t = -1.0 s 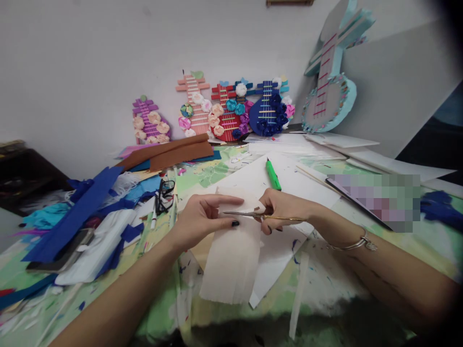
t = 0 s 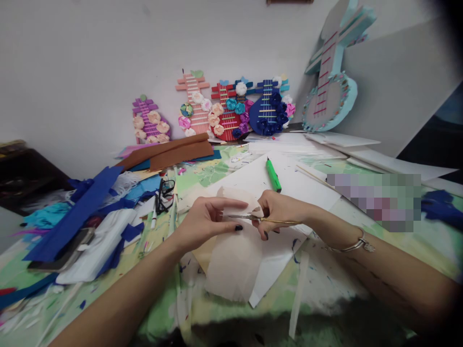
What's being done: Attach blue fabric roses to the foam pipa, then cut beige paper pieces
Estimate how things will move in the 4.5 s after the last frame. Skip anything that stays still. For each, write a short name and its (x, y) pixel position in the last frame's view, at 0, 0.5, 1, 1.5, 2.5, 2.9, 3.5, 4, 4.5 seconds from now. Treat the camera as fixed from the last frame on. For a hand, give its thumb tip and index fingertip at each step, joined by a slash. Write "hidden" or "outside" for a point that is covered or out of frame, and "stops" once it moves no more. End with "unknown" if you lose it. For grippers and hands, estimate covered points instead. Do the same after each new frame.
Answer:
gold-handled scissors: (259, 220) (260, 209) (264, 185) (250, 210) (269, 190) (257, 201) (255, 201) (258, 195) (261, 189)
beige crepe paper strip: (233, 256) (230, 249) (225, 242) (213, 253) (227, 197) (217, 196) (219, 195) (222, 189) hidden
left hand: (243, 226)/(247, 207) (238, 218)/(239, 196) (236, 214)/(228, 178) (242, 228)/(240, 186) (220, 186)/(221, 183) (226, 193)/(220, 181) (219, 180)/(215, 174) (242, 182)/(243, 191) unknown
right hand: (256, 237)/(266, 232) (252, 222)/(258, 224) (250, 189)/(248, 187) (234, 222)/(238, 214) (250, 192)/(256, 187) (239, 207)/(245, 202) (240, 198)/(237, 202) (240, 192)/(246, 201) (243, 188)/(248, 196)

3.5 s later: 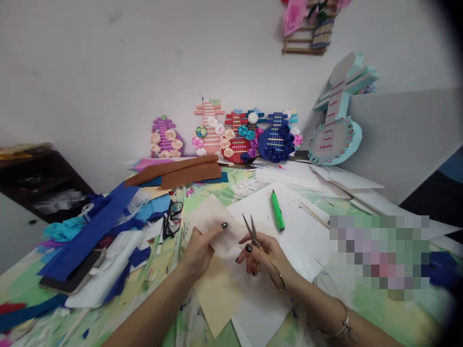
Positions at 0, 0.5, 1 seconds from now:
gold-handled scissors: (259, 248) (262, 238) (265, 233)
beige crepe paper strip: (226, 238) (228, 228) hidden
left hand: (228, 224)/(224, 214) (248, 228)/(248, 235) unknown
right hand: (245, 244)/(242, 244) (245, 233)/(250, 241) (248, 230)/(252, 237)

